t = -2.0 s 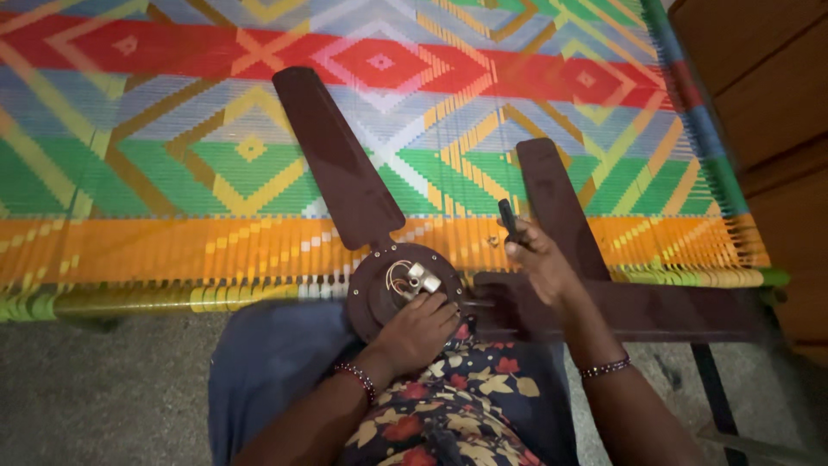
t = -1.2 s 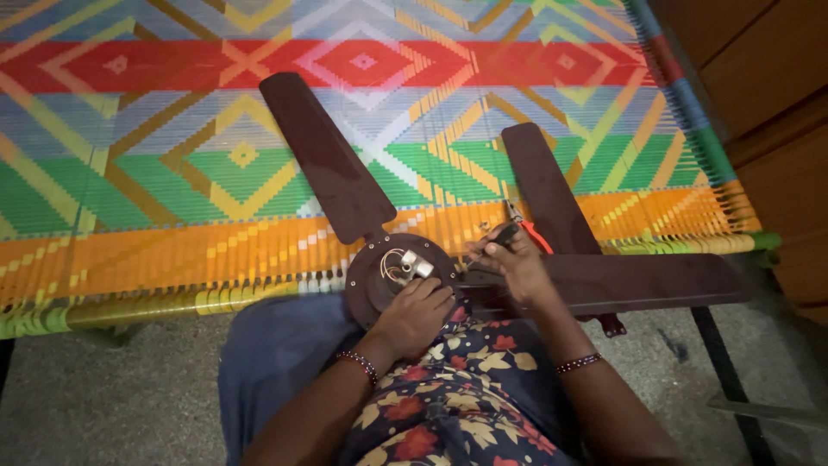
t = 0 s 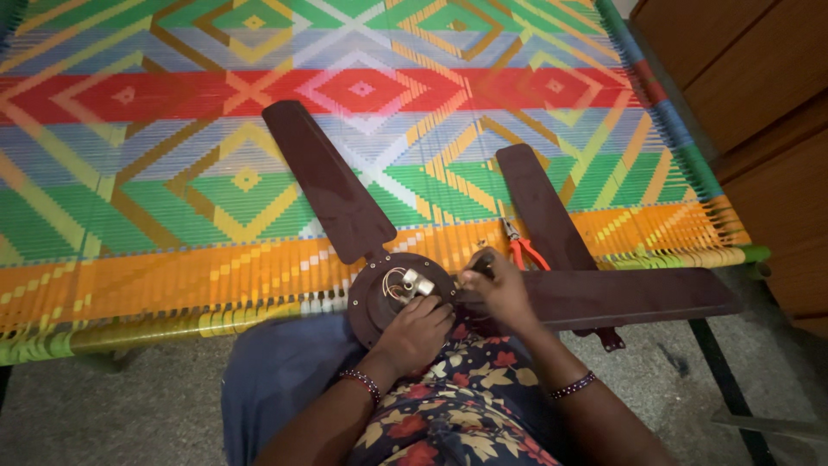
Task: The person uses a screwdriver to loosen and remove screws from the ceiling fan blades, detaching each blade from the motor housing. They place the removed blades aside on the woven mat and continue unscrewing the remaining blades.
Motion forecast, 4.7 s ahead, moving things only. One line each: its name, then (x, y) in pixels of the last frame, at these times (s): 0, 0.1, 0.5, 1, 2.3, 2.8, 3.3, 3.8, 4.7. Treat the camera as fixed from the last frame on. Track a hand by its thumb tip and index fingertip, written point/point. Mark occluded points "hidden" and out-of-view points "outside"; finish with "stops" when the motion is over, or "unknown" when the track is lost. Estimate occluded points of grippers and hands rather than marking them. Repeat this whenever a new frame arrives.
black-handled screwdriver: (477, 268) (479, 266) (482, 266) (499, 263) (463, 265) (470, 275) (464, 276) (463, 262) (468, 260)
left hand: (442, 334)/(451, 318) (442, 335)/(451, 319) (443, 334)/(449, 321) (445, 335)/(452, 320) (464, 275)/(458, 237) (470, 265)/(484, 250) (479, 281)/(481, 258) (459, 251)/(459, 238) (451, 268)/(448, 260)
right hand: (465, 272)/(472, 270) (469, 269)/(477, 268) (469, 267)/(478, 265) (489, 260)/(496, 258) (455, 276)/(455, 264) (455, 274)/(463, 260) (460, 285)/(455, 269) (453, 275)/(464, 258) (464, 268)/(458, 249)

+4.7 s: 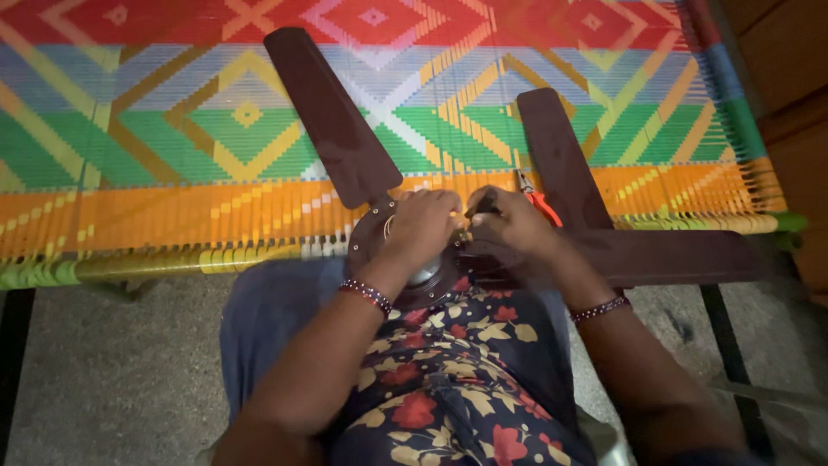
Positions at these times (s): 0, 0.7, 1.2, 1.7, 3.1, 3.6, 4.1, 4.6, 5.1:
black-handled screwdriver: (479, 211) (469, 224) (479, 237) (489, 249) (507, 235) (505, 225) (496, 210) (509, 216) (495, 243)
brown fan blade: (618, 258) (618, 258) (618, 258) (617, 265) (631, 302) (626, 280) (622, 225) (622, 298) (632, 304)
left hand: (460, 219)/(457, 210) (458, 226)/(462, 223) (469, 229)/(471, 233) (453, 303)/(474, 286) (456, 315)/(452, 316) stops
right hand: (474, 219)/(469, 199) (467, 218)/(479, 210) (492, 233)/(495, 227) (498, 262)/(500, 248) (518, 239)/(525, 241) (517, 231)/(523, 234) (513, 218)/(517, 217) (518, 229)/(524, 219) (508, 252)/(503, 240)

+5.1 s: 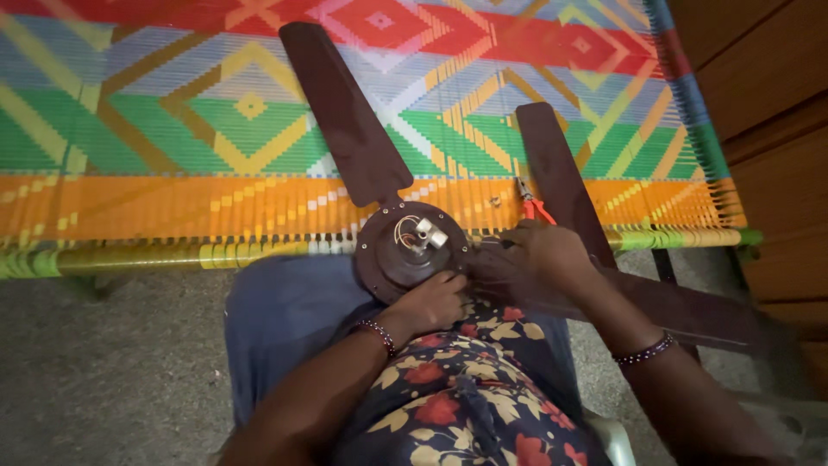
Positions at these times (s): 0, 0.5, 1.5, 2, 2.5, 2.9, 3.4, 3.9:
black-handled screwdriver: (498, 243) (501, 241) (484, 226) (498, 225) (497, 231) (495, 231) (496, 232) (489, 230)
brown fan blade: (626, 302) (626, 305) (599, 293) stops
left hand: (451, 315)/(447, 315) (457, 315)/(457, 314) (373, 215)/(369, 227) (379, 219)/(377, 219) (380, 219)/(378, 222) stops
right hand: (511, 252)/(505, 240) (517, 248)/(499, 242) (511, 196)/(497, 212) (533, 194)/(520, 204) (524, 208)/(530, 199) (520, 213)/(526, 205) (515, 219)/(522, 212) (507, 220)/(508, 211)

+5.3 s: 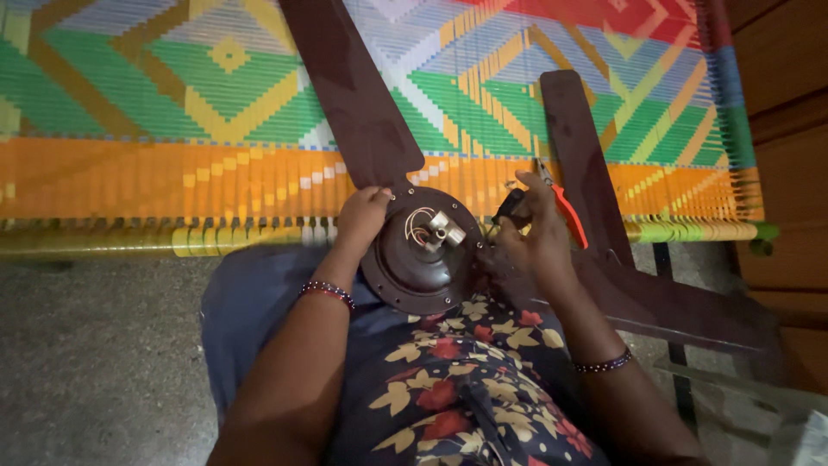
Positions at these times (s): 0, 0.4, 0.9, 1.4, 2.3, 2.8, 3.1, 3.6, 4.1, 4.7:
black-handled screwdriver: (506, 211) (512, 229) (520, 228) (515, 227) (520, 229) (513, 226) (515, 227) (533, 218) (538, 223) (538, 227)
brown ceiling fan motor with blade: (422, 250) (423, 251) (424, 250) (420, 245) (426, 244) (427, 245) (428, 244) (440, 238) (426, 238) (429, 241)
left hand: (388, 190)/(385, 199) (381, 186)/(376, 201) (361, 185)/(361, 184) (359, 186)/(362, 183) (366, 179)/(358, 173) (365, 178)/(351, 164) (368, 180)/(358, 164) (488, 281)/(502, 268) (467, 302)/(482, 262) (469, 302)/(483, 270)
right hand: (504, 222)/(524, 180) (518, 214)/(523, 203) (527, 230)/(527, 199) (532, 225)/(526, 208) (523, 222)/(528, 214) (530, 234)/(509, 215) (523, 224)/(520, 211) (547, 219)/(548, 205) (555, 224)/(555, 206) (542, 233)/(546, 215)

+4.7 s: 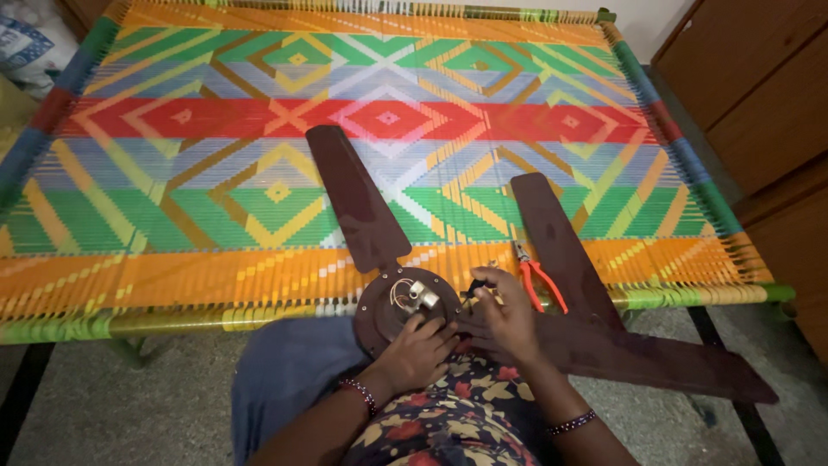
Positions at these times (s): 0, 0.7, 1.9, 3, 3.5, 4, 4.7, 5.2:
black-handled screwdriver: (475, 287) (469, 292) (470, 291) (462, 300) (462, 299) (467, 293) (466, 293) (518, 315)
right hand: (480, 292)/(479, 277) (482, 288)/(474, 280) (477, 294)/(469, 278) (469, 301)/(458, 294) (465, 297)/(457, 291) (475, 289)/(470, 276) (472, 293)/(473, 278) (504, 273)/(497, 259)

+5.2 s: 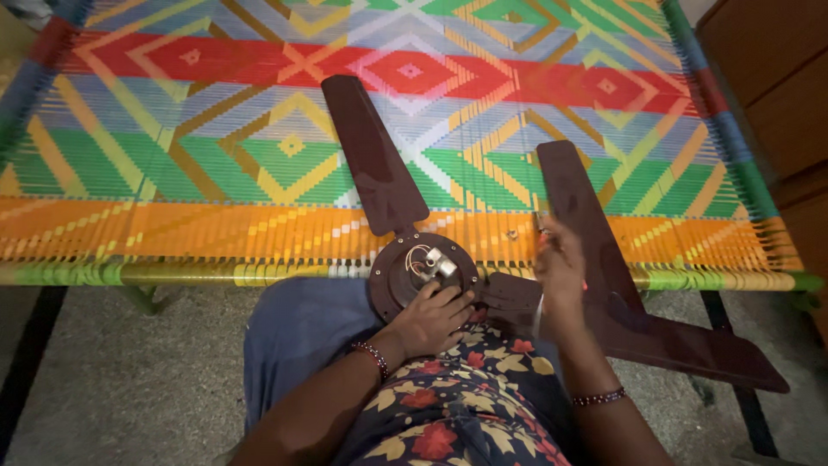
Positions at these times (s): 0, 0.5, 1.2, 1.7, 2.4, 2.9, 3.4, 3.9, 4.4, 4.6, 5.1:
black-handled screwdriver: (542, 291) hidden hidden hidden hidden hidden hidden (630, 353) (630, 400) (610, 377) (580, 332)
brown fan blade: (631, 334) (631, 334) (631, 334) (631, 334) (631, 334) (631, 334) (631, 334) (631, 334) (603, 307) (591, 290) (562, 259)
left hand: (463, 336)/(470, 307) (464, 336)/(475, 309) (467, 335)/(473, 309) (468, 334)/(474, 308) (466, 332)/(479, 301) (467, 331)/(481, 301) (469, 330)/(482, 299) (469, 332)/(481, 300) (472, 335)/(490, 311) (474, 331)/(494, 316) (467, 332)/(500, 329)
right hand: (530, 246)/(524, 230) (475, 283)/(482, 276) (474, 285)/(477, 277) (476, 295)/(473, 276) (535, 229)/(533, 227) (530, 228)/(528, 227) (528, 230)/(528, 224) (582, 309)/(576, 310) (616, 334)/(603, 341) (605, 315)/(592, 327) (570, 285)/(575, 288)

